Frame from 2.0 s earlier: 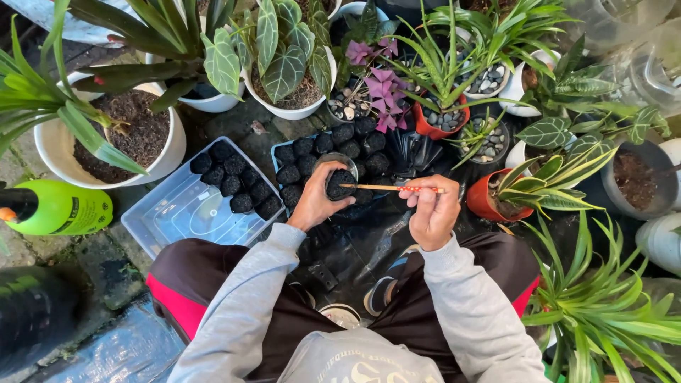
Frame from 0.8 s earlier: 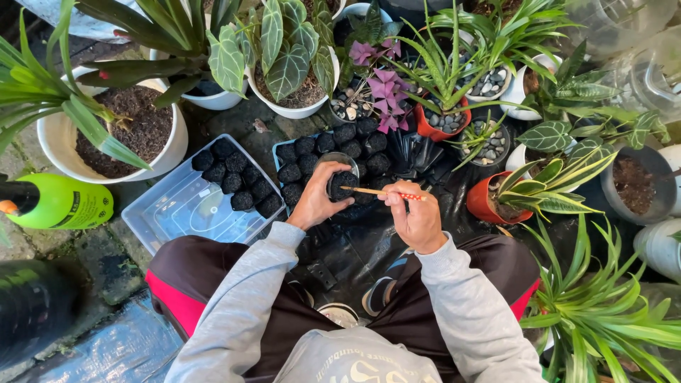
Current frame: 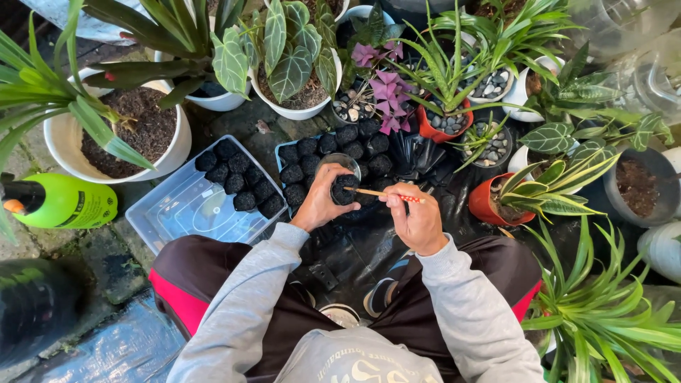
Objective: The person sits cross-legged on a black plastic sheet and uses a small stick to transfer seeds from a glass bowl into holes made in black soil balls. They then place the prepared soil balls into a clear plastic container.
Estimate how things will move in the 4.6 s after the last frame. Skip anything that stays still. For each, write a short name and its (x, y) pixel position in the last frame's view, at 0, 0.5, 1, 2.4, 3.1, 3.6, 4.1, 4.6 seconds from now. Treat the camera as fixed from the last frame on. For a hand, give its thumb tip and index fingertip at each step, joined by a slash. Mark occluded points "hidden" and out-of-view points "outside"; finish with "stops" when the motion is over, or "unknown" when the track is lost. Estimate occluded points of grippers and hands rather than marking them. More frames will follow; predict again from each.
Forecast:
wooden stick with red patterned end: (385, 195) (383, 195) (384, 196) (387, 196) (386, 197) (419, 186) (383, 152) (363, 154)
black soil ball: (345, 189) (344, 189) (344, 189) (344, 190) (344, 190) (338, 182) (313, 172) (317, 169)
left hand: (359, 208)/(351, 173) (360, 207)/(350, 172) (359, 205)/(351, 170) (358, 206)/(351, 172) (358, 205)/(351, 173) (354, 197)/(343, 164) (334, 184)/(313, 154) (335, 180)/(315, 151)
right hand: (392, 194)/(385, 192) (391, 195)/(384, 193) (392, 195)/(384, 193) (392, 196)/(385, 194) (391, 196)/(385, 195) (438, 186)/(427, 186) (389, 170)/(386, 163) (345, 207)/(348, 208)

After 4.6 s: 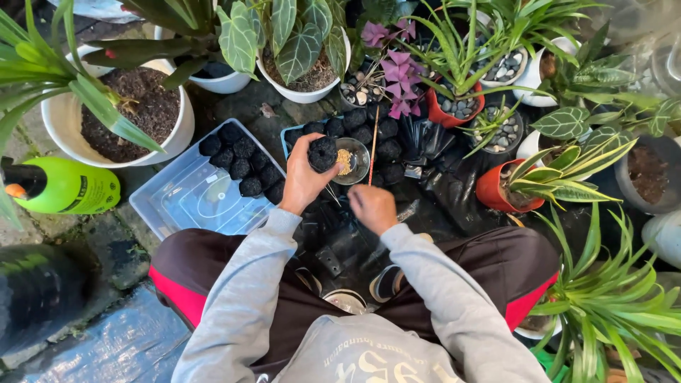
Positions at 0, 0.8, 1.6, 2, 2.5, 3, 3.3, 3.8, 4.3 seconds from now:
metal tweezers: (333, 196) (348, 190) (348, 161) stops
right hand: (350, 194)/(353, 194) (354, 199)/(354, 187) (352, 165)/(354, 167) (351, 165)/(356, 168) (351, 170)/(355, 173) stops

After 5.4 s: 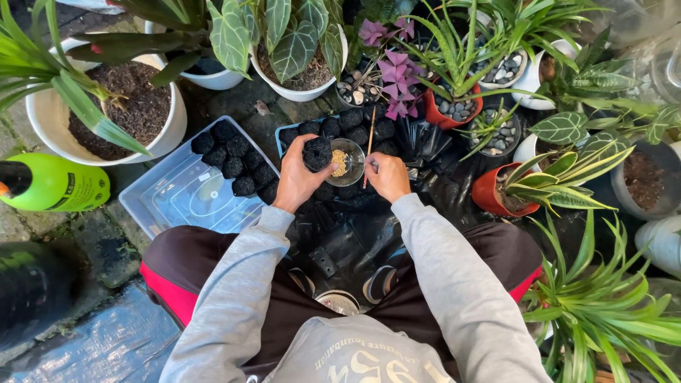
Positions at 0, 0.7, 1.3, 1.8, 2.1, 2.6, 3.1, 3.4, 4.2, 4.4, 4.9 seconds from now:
black soil ball: (316, 154) (315, 156) (316, 156) (316, 157) (317, 157) (316, 157) (316, 156) (316, 156) (336, 169) stops
metal tweezers: (367, 163) (357, 164) (355, 164) (355, 165) (355, 166) (354, 165) (354, 163) (354, 164) (361, 170) (355, 174) (352, 174)
left hand: (337, 168)/(316, 136) (336, 168)/(315, 137) (336, 170)/(315, 140) (336, 170)/(315, 139) (336, 169)/(316, 139) (337, 169)/(315, 139) (337, 168)/(316, 139) (337, 169)/(316, 139) (352, 187)/(340, 152) (352, 189)/(342, 155) (353, 190)/(344, 156)

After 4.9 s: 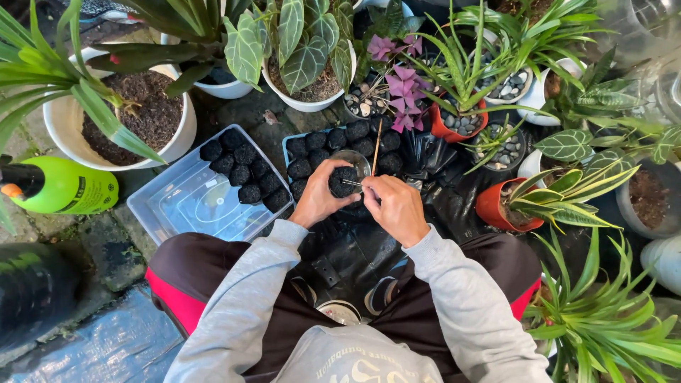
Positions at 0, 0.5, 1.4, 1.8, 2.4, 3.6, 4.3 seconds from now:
metal tweezers: (358, 184) (373, 155) hidden hidden hidden hidden hidden
right hand: (366, 187)/(365, 186) (385, 169)/(380, 157) (368, 189)/(366, 188) (359, 191)/(361, 190) (356, 196)/(358, 193) (362, 198)/(362, 194) (361, 194)/(363, 190)

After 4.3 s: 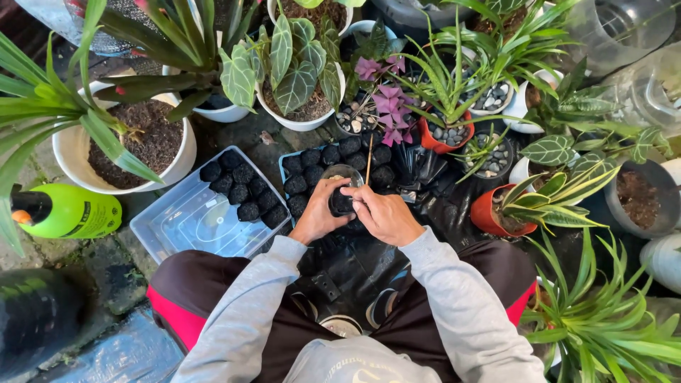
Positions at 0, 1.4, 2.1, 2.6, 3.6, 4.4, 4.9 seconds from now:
black soil ball: (342, 200) (338, 198) (339, 197) (339, 196) (285, 190) (245, 231) (246, 233)
left hand: (353, 219)/(349, 181) (353, 215)/(346, 177) (352, 216)/(347, 179) (352, 215)/(344, 177) (304, 190)/(281, 163) (262, 234)/(240, 225) (261, 237)/(240, 229)
right hand: (355, 205)/(356, 200) (358, 205)/(356, 202) (356, 204)/(357, 200) (358, 206)/(360, 203) (382, 168)/(387, 163) (399, 160)/(403, 159) (403, 161)/(407, 160)

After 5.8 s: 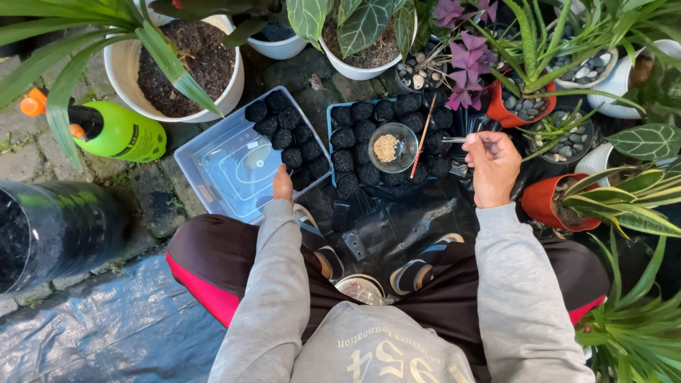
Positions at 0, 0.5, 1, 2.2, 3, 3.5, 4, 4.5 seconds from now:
wooden stick with red patterned end: (422, 136) (422, 136) (422, 136) (422, 136) (422, 136) (422, 136) (429, 134) (456, 136)
metal tweezers: (461, 140) (454, 141) (444, 146) (450, 145) stops
black soil ball: (347, 184) (347, 184) (347, 184) (346, 176) (347, 179) (350, 156) (358, 148) (369, 155)
left hand: (282, 162)/(284, 167) (284, 158)/(276, 145) (305, 151)/(304, 151) (361, 191)/(340, 164) (354, 195)/(348, 171) (364, 170)/(354, 144) (382, 168)/(368, 133) (392, 172)/(377, 138)
right hand: (472, 136)/(477, 136) (453, 156)/(454, 151) (437, 160)/(443, 160) (413, 167)/(411, 161) (436, 169)/(432, 163) (445, 168)/(436, 175) (413, 172)/(421, 175) (461, 161)/(463, 151)

